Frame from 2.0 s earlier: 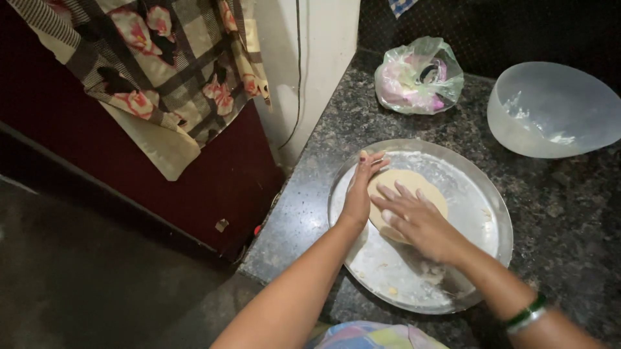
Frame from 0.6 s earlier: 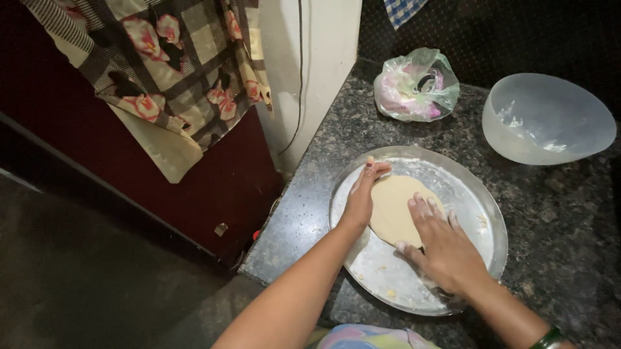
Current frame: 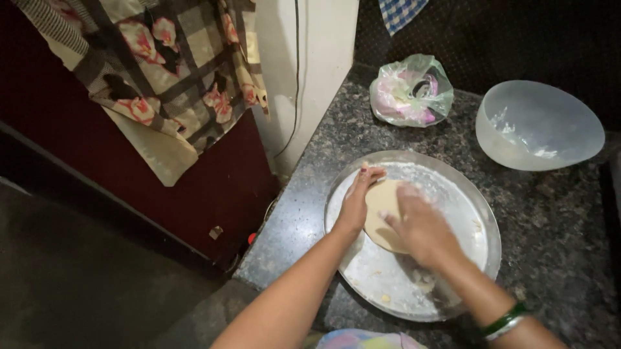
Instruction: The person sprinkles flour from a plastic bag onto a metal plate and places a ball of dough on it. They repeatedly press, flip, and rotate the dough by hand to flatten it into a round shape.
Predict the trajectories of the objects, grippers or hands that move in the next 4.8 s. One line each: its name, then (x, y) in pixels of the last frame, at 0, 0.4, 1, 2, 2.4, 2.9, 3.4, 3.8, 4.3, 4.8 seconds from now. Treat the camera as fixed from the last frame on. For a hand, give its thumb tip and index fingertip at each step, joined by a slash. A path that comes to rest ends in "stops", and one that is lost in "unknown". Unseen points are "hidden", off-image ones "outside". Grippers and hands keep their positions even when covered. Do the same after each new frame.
round flattened dough: (401, 216) (401, 216) (402, 202) (396, 208) (396, 206) (396, 207) (400, 210) stops
left hand: (363, 172)/(383, 173) (358, 169)/(380, 167) (347, 165)/(370, 162) (354, 165)/(373, 164) (352, 169)/(370, 164) (352, 167)/(372, 163) (358, 164)/(378, 165) (358, 166)/(377, 165) (360, 167)/(378, 166) (350, 166)/(373, 163)
right hand: (386, 214)/(405, 186) (404, 194)/(413, 169) (438, 191)/(440, 177) (376, 198)/(388, 173) (364, 218)/(372, 182) (370, 225)/(364, 201) (398, 227)/(379, 209) (402, 231)/(408, 197) (414, 194)/(427, 170) (435, 205)/(448, 198)

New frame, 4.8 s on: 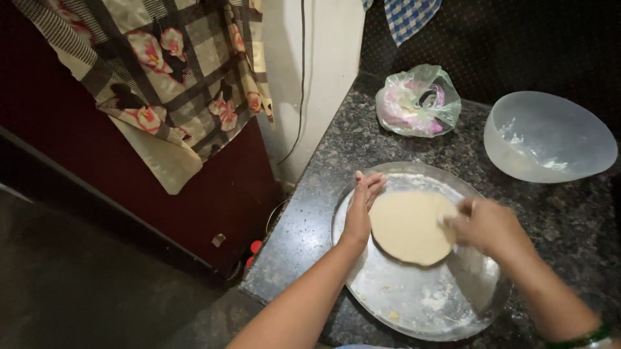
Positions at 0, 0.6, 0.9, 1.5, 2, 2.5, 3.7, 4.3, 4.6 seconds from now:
round flattened dough: (413, 228) (410, 228) (411, 224) (411, 230) (413, 226) (413, 230) (413, 232) (410, 224) (414, 207)
left hand: (358, 180)/(380, 176) (382, 183)/(395, 183) (381, 185)/(392, 179) (377, 183)/(386, 178) (365, 167)/(378, 169) (413, 211)/(403, 188) (463, 199)/(448, 196) (362, 169)/(375, 169) (360, 170)/(377, 171)
right hand: (444, 220)/(457, 212) (397, 214)/(407, 191) (384, 220)/(396, 184) (408, 209)/(420, 186) (448, 214)/(458, 205) (424, 216)/(424, 196) (445, 175)/(426, 178) (414, 213)/(421, 199) (440, 202)/(445, 199)

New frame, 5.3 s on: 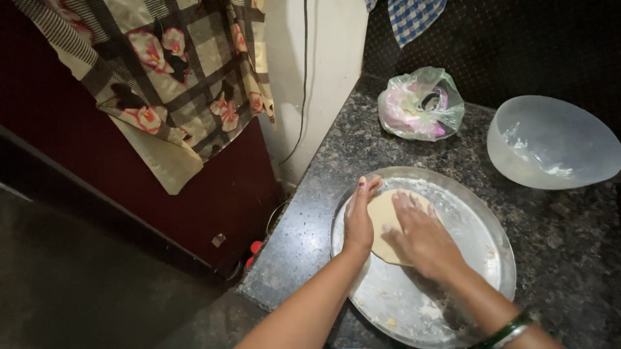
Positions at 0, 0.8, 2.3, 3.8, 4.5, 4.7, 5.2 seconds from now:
round flattened dough: (407, 227) (407, 230) (410, 232) (410, 233) (412, 234) (412, 245) (413, 247)
left hand: (360, 185)/(378, 180) (363, 184)/(380, 179) (371, 185)/(382, 181) (368, 189)/(382, 185) (356, 185)/(378, 182) (363, 188)/(382, 185) (372, 191)/(386, 190)
right hand: (386, 230)/(399, 196) (376, 254)/(374, 221) (423, 265)/(405, 249) (390, 220)/(395, 199) (448, 224)/(455, 226) (439, 229)/(443, 217) (403, 230)/(418, 202)

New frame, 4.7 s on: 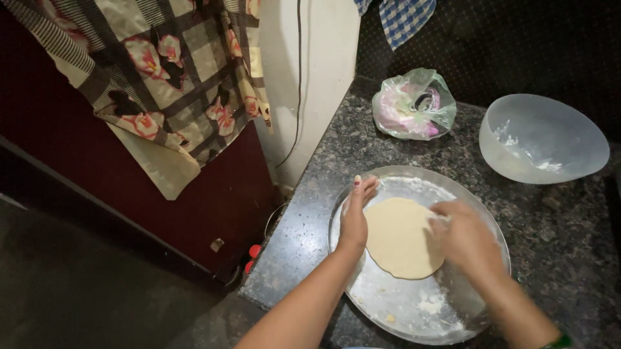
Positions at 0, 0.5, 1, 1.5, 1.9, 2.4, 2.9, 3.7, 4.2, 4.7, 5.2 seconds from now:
round flattened dough: (406, 238) (406, 239) (407, 239) (413, 234) (412, 227) (405, 233) (403, 232) (407, 229) (404, 230) (403, 223) (404, 222)
left hand: (355, 183)/(375, 180) (365, 186)/(378, 185) (379, 190)/(383, 186) (404, 207)/(400, 199) (393, 206)/(386, 200) (354, 176)/(370, 180) (357, 187)/(375, 182) (357, 186)/(374, 180) (353, 184)/(374, 183) (357, 184)/(373, 182) (359, 186)/(373, 182)
right hand: (431, 220)/(435, 209) (396, 223)/(410, 195) (403, 221)/(408, 207) (422, 215)/(418, 213) (437, 209)/(436, 206) (389, 253)/(395, 211) (367, 252)/(371, 213) (395, 203)/(397, 181) (410, 207)/(409, 196) (394, 234)/(410, 199) (382, 230)/(399, 193)

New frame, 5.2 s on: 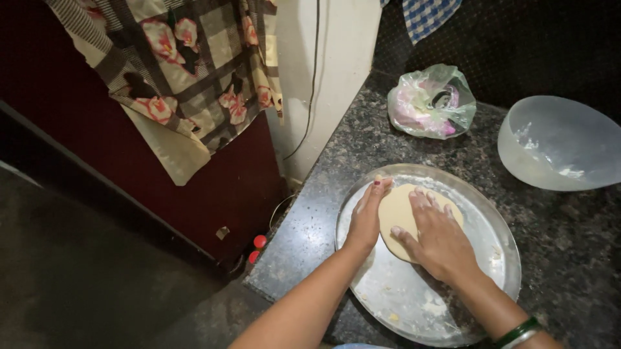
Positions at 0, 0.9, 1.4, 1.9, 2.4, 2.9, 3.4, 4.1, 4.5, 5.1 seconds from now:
left hand: (376, 184)/(390, 181) (376, 185)/(387, 179) (378, 187)/(390, 181) (376, 188)/(388, 183) (377, 188)/(389, 184) (382, 189)/(392, 186) (381, 190)/(392, 186) (377, 187)/(389, 183) (374, 184)/(387, 181) (359, 174)/(383, 175)
right hand: (396, 231)/(416, 194) (390, 250)/(389, 206) (390, 262)/(389, 219) (394, 281)/(381, 237) (405, 295)/(392, 246) (427, 259)/(434, 218) (404, 245)/(433, 208) (382, 238)/(402, 195) (427, 207)/(439, 185) (467, 230)/(473, 210)

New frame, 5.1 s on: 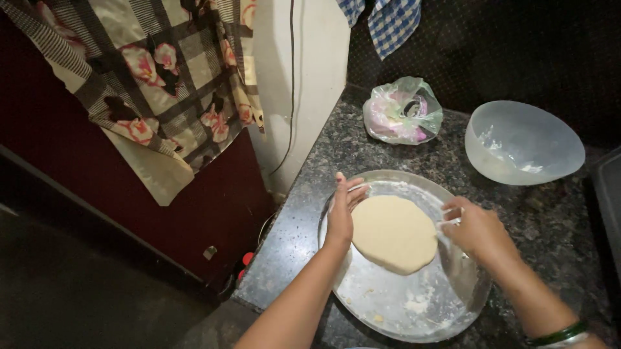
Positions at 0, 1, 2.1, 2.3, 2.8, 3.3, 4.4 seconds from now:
round flattened dough: (394, 234) (409, 234) (414, 231) (415, 231) (411, 232) (417, 236) (421, 240)
left hand: (337, 181)/(361, 181) (367, 187)/(383, 187) (371, 188)/(386, 190) (373, 189)/(387, 190) (369, 189)/(382, 187) (373, 190)/(386, 188) (429, 237)/(405, 201)
right hand: (442, 228)/(447, 209) (393, 240)/(418, 203) (381, 241)/(386, 203) (372, 259)/(376, 214) (381, 232)/(386, 198) (378, 224)/(395, 192) (413, 242)/(420, 210)

